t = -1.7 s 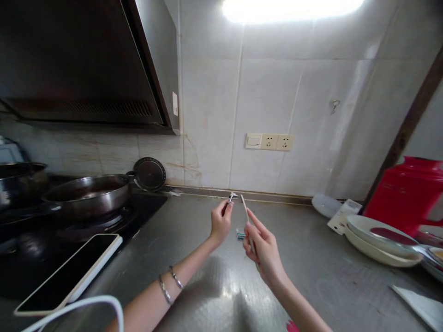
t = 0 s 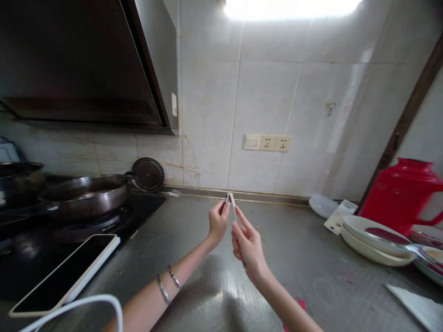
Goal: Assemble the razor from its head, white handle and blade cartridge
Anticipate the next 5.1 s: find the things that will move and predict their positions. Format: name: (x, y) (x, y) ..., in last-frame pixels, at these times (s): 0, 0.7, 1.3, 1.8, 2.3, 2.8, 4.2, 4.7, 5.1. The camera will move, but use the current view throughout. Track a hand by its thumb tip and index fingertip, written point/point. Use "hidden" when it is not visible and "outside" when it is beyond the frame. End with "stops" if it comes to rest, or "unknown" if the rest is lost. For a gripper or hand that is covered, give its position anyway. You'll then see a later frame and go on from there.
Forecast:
white toothbrush-like handle: (235, 213) (235, 211) (239, 206) (232, 213) (244, 206) (238, 212) (254, 205) (266, 171) (253, 197)
right hand: (235, 219)/(239, 207) (234, 215)/(239, 203) (236, 213)/(242, 201) (232, 218)/(237, 206) (240, 214)/(245, 203) (237, 218)/(242, 208) (257, 218)/(257, 202) (267, 179)/(261, 179) (257, 198)/(261, 209)

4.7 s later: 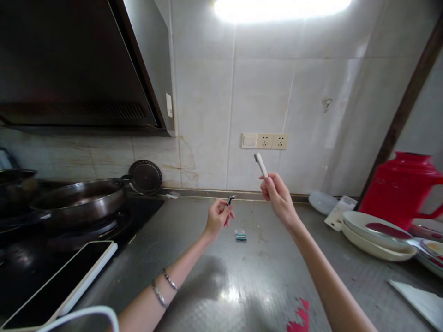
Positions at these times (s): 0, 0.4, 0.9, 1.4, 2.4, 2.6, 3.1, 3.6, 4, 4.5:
black and silver razor handle: (228, 204) (226, 201) (230, 205) (233, 209) (232, 213) (234, 216) (233, 215) (232, 212) (228, 202) (230, 209)
white toothbrush-like handle: (264, 171) (252, 197) (250, 202) (249, 203) (254, 202) (248, 202) (249, 204) (249, 202) (253, 197) (248, 202)
left hand: (232, 204)/(228, 206) (228, 203)/(229, 208) (232, 207)/(231, 213) (236, 209)/(236, 215) (234, 210)/(235, 219) (234, 210)/(236, 221) (234, 211)/(235, 221) (234, 209)/(233, 218) (231, 204)/(229, 211) (236, 212)/(239, 210)
right hand: (266, 179)/(259, 179) (256, 199)/(260, 210) (255, 203)/(262, 212) (254, 205)/(259, 212) (256, 204)/(258, 210) (253, 205)/(254, 209) (253, 205)/(256, 210) (254, 205)/(255, 211) (257, 198)/(259, 208) (254, 203)/(266, 212)

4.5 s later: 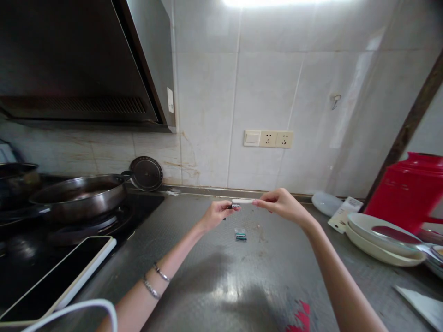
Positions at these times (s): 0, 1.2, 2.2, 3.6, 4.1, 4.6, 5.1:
white toothbrush-like handle: (249, 201) (249, 196) (238, 202) (237, 217) (249, 209) (246, 216) (236, 230)
right hand: (255, 203)/(268, 212) (255, 200)/(269, 210) (238, 210)/(237, 218) (236, 223)/(235, 236) (246, 219)/(244, 231) (247, 225)/(245, 238) (240, 234)/(238, 249)

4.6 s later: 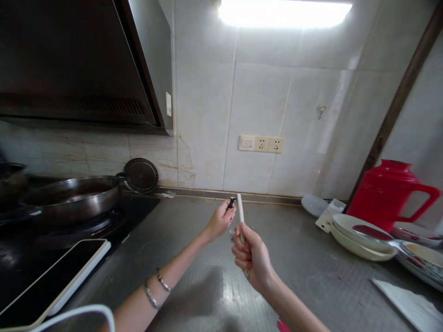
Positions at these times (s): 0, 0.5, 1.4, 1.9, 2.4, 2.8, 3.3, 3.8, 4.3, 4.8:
black and silver razor handle: (230, 205) (230, 203) (225, 207) (213, 217) (214, 227) (217, 232) stops
white toothbrush-like handle: (242, 216) (232, 230) (252, 212) (248, 206) (228, 220) (228, 223) (235, 218) (230, 225) (230, 225) (234, 222)
left hand: (236, 208)/(234, 211) (235, 208)/(234, 211) (231, 208)/(229, 210) (220, 217)/(216, 222) (221, 226)/(218, 232) (224, 231)/(222, 237) stops
right hand: (243, 224)/(240, 237) (236, 233)/(234, 248) (251, 222)/(245, 227) (250, 211)/(243, 214) (230, 219)/(234, 229) (232, 223)/(236, 232) (236, 221)/(240, 231) (234, 226)/(243, 236) (233, 226)/(243, 237) (236, 222)/(243, 234)

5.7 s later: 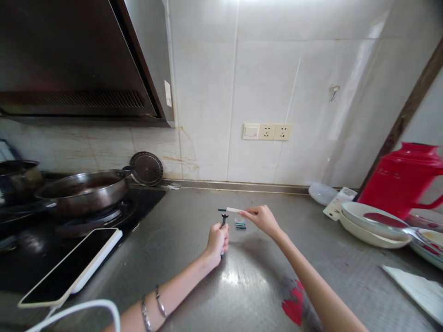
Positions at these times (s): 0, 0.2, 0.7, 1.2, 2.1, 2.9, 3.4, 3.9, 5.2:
black and silver razor handle: (224, 224) (223, 224) (221, 221) (221, 219) (221, 220) (223, 221) (224, 221) (224, 221) (223, 191)
white toothbrush-like handle: (239, 211) (236, 215) (250, 196) (258, 194) (234, 242) stops
small blade cartridge: (240, 224) (240, 224) (240, 224) (240, 224) (240, 224) (240, 224) (241, 225) (242, 223) (237, 189)
left hand: (230, 222)/(227, 229) (230, 222)/(227, 229) (228, 219)/(224, 227) (227, 218)/(224, 225) (229, 219)/(225, 225) (230, 222)/(227, 228) (231, 222)/(227, 228) (231, 222)/(227, 229) (232, 189)/(230, 195)
right hand: (241, 212)/(252, 223) (240, 215)/(250, 224) (253, 204)/(250, 198) (258, 200)/(256, 202) (234, 229)/(235, 233) (241, 222)/(239, 223) (242, 223)/(240, 224) (243, 224)/(241, 225) (246, 196)/(240, 193)

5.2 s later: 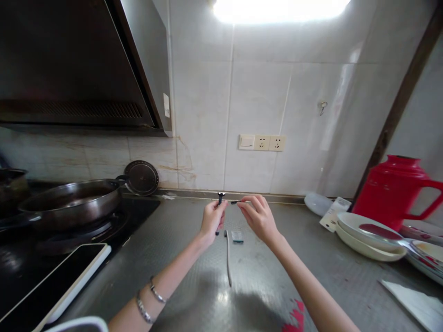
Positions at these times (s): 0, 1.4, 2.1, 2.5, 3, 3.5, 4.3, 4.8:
black and silver razor handle: (219, 203) (220, 204) (231, 210) (233, 210) stops
left hand: (229, 201)/(227, 207) (231, 203)/(227, 208) (235, 209)/(235, 210) (239, 215)/(234, 215) (239, 214)/(233, 214) (241, 217)/(240, 216) (240, 216)/(240, 219) (241, 215)/(240, 220)
right hand: (243, 209)/(237, 205) (238, 208)/(232, 205) (244, 198)/(241, 194) (242, 199)/(238, 195) (240, 200)/(235, 198) (239, 203)/(236, 201) stops

